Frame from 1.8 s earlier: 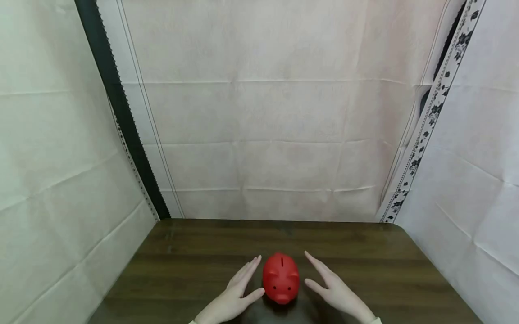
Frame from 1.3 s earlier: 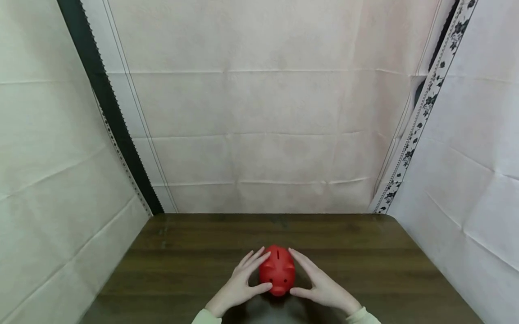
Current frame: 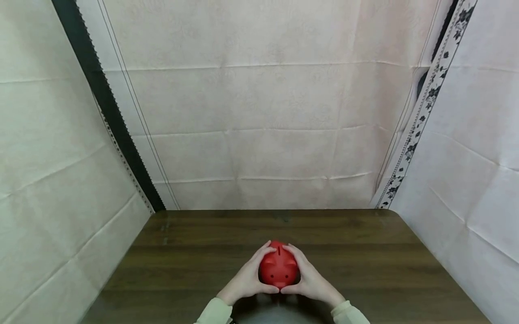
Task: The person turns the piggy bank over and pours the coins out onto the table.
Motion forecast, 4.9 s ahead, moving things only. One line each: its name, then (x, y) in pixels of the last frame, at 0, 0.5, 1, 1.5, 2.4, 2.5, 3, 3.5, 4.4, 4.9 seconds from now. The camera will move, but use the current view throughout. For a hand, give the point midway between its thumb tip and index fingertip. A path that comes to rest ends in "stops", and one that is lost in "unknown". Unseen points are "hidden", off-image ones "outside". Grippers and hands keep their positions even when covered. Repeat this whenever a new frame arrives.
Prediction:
round black plug: hidden hidden hidden hidden hidden hidden (293, 252) (291, 252) (285, 254) (283, 250)
left hand: (277, 268) (279, 265) (268, 257) (268, 258) (278, 267) (278, 265) (268, 258) (266, 258) (270, 257) (269, 255)
right hand: (279, 267) (281, 265) (281, 264) (284, 258) (281, 271) (282, 272) (285, 261) stops

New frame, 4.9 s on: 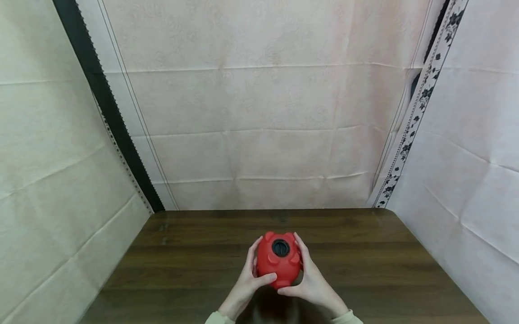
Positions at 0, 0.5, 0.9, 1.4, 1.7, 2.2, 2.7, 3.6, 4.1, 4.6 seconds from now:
red piggy bank: (278, 259) (280, 263) (276, 264) (270, 260) (266, 258) (269, 260) (269, 263) (271, 270) stops
round black plug: (281, 248) (280, 253) (276, 253) (271, 248) (269, 248) (272, 250) (273, 252) (274, 258) stops
right hand: (285, 259) (284, 263) (281, 262) (275, 249) (270, 253) (270, 251) (271, 253) (273, 259) stops

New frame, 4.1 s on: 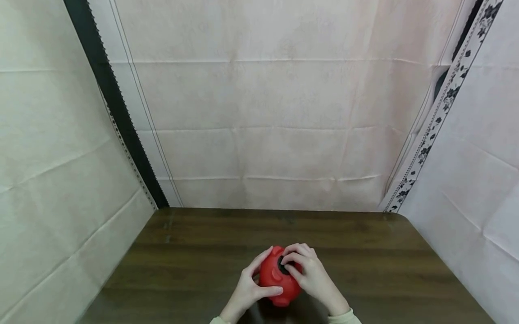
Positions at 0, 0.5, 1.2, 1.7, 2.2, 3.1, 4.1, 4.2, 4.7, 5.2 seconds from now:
round black plug: (285, 265) (286, 264) (286, 264) (285, 262) (292, 258) (308, 253) (321, 266) (322, 268) (328, 275) (329, 277)
left hand: (274, 265) (276, 264) (275, 264) (274, 263) (274, 263) (265, 260) stops
right hand: (282, 266) (284, 265) (284, 265) (285, 263) (291, 260) (307, 255) (320, 267) (321, 268) (327, 274) (328, 276)

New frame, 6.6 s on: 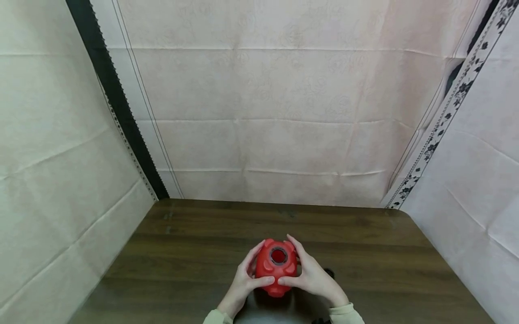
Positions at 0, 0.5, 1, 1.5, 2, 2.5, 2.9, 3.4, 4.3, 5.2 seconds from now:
red piggy bank: (277, 267) (276, 264) (279, 239) (272, 240) (270, 243) (273, 246) (275, 258) (282, 253) (281, 263) (282, 258)
left hand: (268, 256) (268, 253) (264, 248) (265, 251) (255, 235) (263, 237) (270, 247) (271, 246) (276, 255) (276, 262)
right hand: (280, 256) (279, 254) (291, 236) (286, 238) (278, 252) (288, 247) (282, 259) (290, 249) (288, 259) (289, 265)

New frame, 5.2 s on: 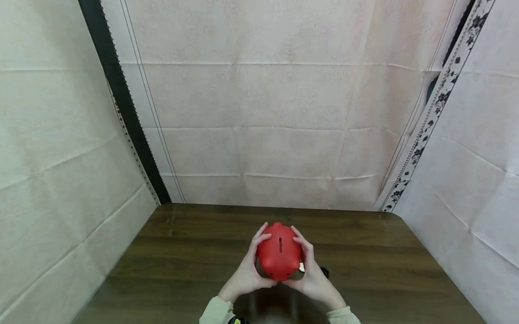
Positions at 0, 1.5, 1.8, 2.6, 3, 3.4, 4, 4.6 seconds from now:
left hand: (273, 256) (270, 247) (271, 243) (270, 246) (271, 250) (270, 254) (270, 254) (269, 250)
right hand: (285, 259) (287, 249) (288, 247) (287, 251) stops

